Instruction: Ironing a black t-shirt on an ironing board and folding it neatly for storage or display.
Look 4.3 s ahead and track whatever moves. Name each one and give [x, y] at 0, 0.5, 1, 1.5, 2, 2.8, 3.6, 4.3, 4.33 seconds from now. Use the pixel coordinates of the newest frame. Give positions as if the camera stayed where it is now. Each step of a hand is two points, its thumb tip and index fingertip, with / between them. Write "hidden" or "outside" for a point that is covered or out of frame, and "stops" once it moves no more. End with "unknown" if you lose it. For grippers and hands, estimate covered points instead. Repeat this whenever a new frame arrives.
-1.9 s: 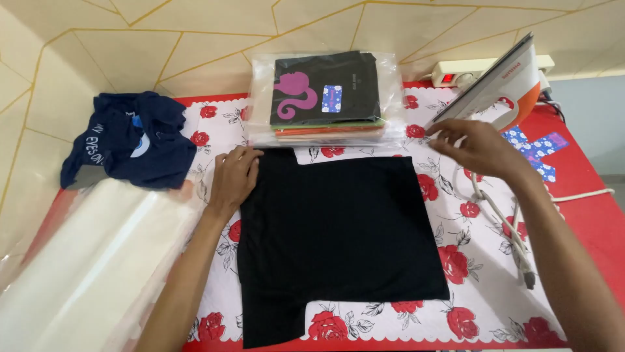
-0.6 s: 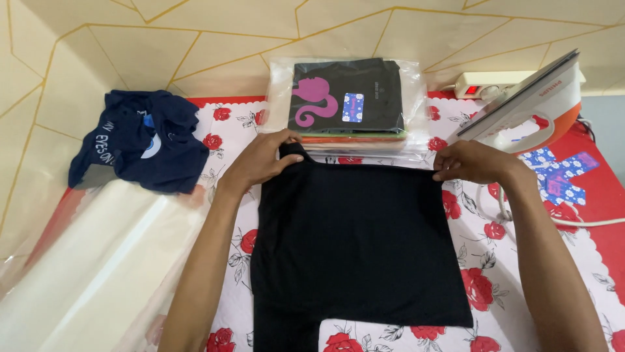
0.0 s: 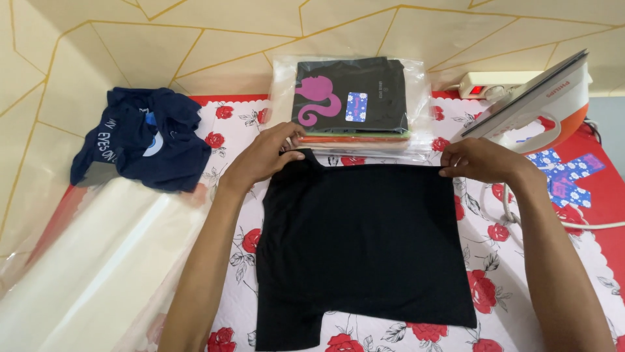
black t-shirt with pink lettering: [358, 243] [359, 243] [359, 255] [359, 261] [359, 260] [356, 252] stops
left hand: [303, 156]/[304, 140] [286, 162]/[280, 159] [280, 194]/[290, 189] [274, 221]/[289, 221] [270, 203]/[271, 196] [264, 194]/[265, 187] [306, 219]/[299, 218] [294, 196]/[279, 197] [293, 193]/[277, 196]
right hand: [441, 174]/[445, 173] [442, 177]/[444, 175] [453, 205]/[452, 201] [459, 227]/[456, 225] [440, 218]/[443, 208] [447, 212]/[437, 197] [426, 213]/[437, 216] [548, 90]/[590, 57] [551, 96]/[597, 67]

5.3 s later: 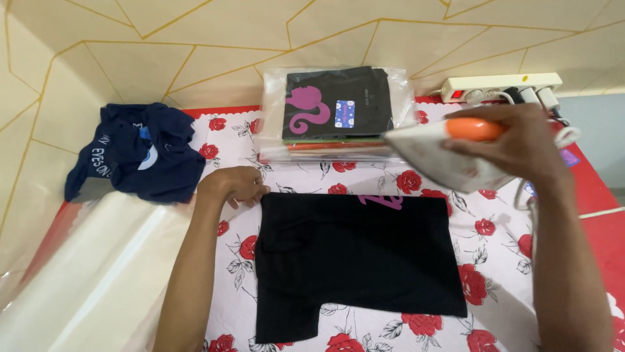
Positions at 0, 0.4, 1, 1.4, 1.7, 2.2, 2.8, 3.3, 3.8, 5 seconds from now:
white and orange iron: [459, 152] [394, 202] [391, 202] [386, 203] [379, 203] [359, 201] [334, 198] [325, 197] [324, 197] [401, 209]
right hand: [447, 148]/[455, 117] [359, 198]/[370, 184] [357, 201]/[368, 183] [351, 206]/[358, 188] [342, 205]/[352, 186] [324, 203]/[334, 184] [296, 197]/[308, 179] [289, 193]/[300, 176] [286, 197]/[298, 178] [363, 200]/[376, 186]

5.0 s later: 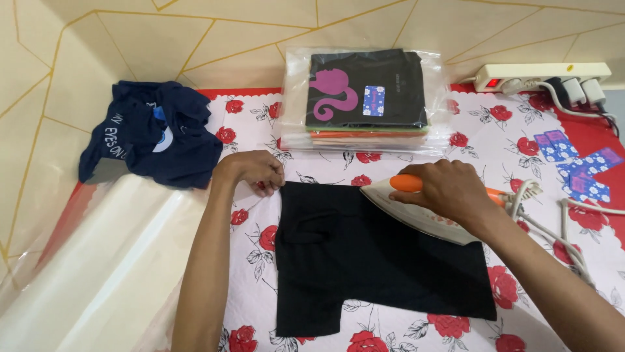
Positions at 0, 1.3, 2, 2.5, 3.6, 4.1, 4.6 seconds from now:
white and orange iron: [432, 206] [496, 222] [476, 214] [464, 213] [403, 205] [385, 200] [352, 189]
right hand: [393, 195]/[406, 180] [458, 212]/[468, 193] [436, 203]/[449, 185] [432, 218]/[429, 197] [364, 202]/[371, 185] [345, 194]/[357, 178] [310, 184]/[323, 168]

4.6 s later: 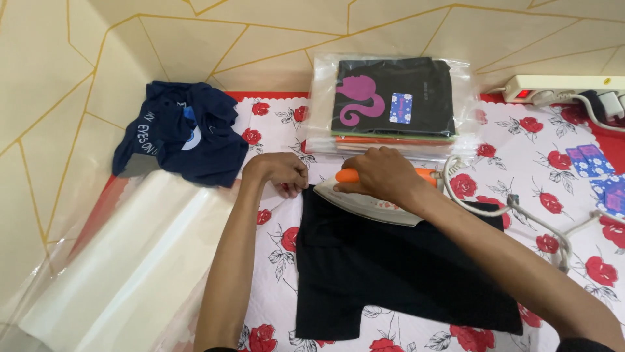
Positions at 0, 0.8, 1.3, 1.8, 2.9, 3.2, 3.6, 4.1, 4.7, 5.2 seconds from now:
white and orange iron: [377, 196] [373, 193] [373, 194] [397, 195] [525, 233] [524, 236] [524, 236] [523, 235] [527, 234] [397, 212]
left hand: [307, 190]/[305, 189] [303, 188]/[303, 189] [303, 188]/[303, 189] [304, 189]/[302, 189] [305, 183]/[303, 193] [339, 234]/[342, 220] [346, 232]/[342, 230] [341, 257]/[359, 241] [319, 289]/[313, 254] [308, 286]/[309, 255]
right hand: [336, 189]/[348, 173] [333, 186]/[346, 171] [333, 190]/[344, 175] [357, 186]/[369, 170] [478, 217]/[490, 198] [477, 220]/[490, 198] [477, 219]/[490, 200] [477, 220]/[489, 200] [480, 218]/[490, 202] [357, 216]/[361, 194]

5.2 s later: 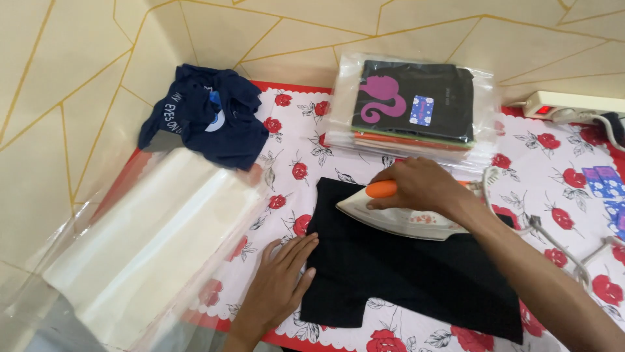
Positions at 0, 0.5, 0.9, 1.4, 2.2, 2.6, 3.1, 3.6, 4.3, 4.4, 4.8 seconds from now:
white and orange iron: [408, 208] [382, 203] [394, 215] [400, 210] [389, 203] [381, 209] [376, 216] [390, 223] [469, 259] [469, 264] [457, 262]
left hand: [316, 268]/[319, 239] [313, 267]/[319, 241] [311, 267]/[319, 243] [313, 268]/[320, 243] [307, 271]/[319, 243] [307, 273]/[319, 243] [302, 272]/[313, 252] [308, 270]/[312, 256] [319, 277]/[313, 253] [319, 277]/[313, 254] [316, 276]/[306, 247]
right hand: [369, 208]/[375, 188] [346, 207]/[352, 187] [366, 232]/[361, 213] [363, 204]/[374, 187] [355, 212]/[357, 190] [343, 211]/[353, 188] [350, 235]/[345, 214] [361, 237]/[355, 216] [427, 246]/[437, 224] [433, 260]/[436, 237] [420, 264]/[420, 237]

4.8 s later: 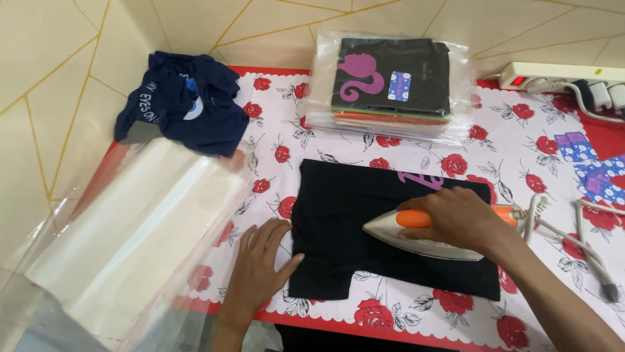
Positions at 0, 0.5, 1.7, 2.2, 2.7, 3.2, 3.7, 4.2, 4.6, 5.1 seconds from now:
white and orange iron: [436, 231] [398, 237] [373, 234] [450, 251] [492, 258] [499, 252] [520, 189] [474, 187] [492, 190] [500, 189]
left hand: [301, 255]/[290, 228] [303, 297]/[299, 273] [299, 290]/[295, 280] [300, 290]/[294, 276] [297, 290]/[294, 273] stops
right hand: [401, 235]/[401, 210] [361, 246]/[363, 218] [335, 243]/[339, 215] [412, 254]/[416, 230] [450, 240]/[462, 224] [460, 240]/[473, 223] [479, 187]/[477, 165] [442, 190]/[441, 173] [466, 197]/[458, 178] [465, 182]/[468, 168]

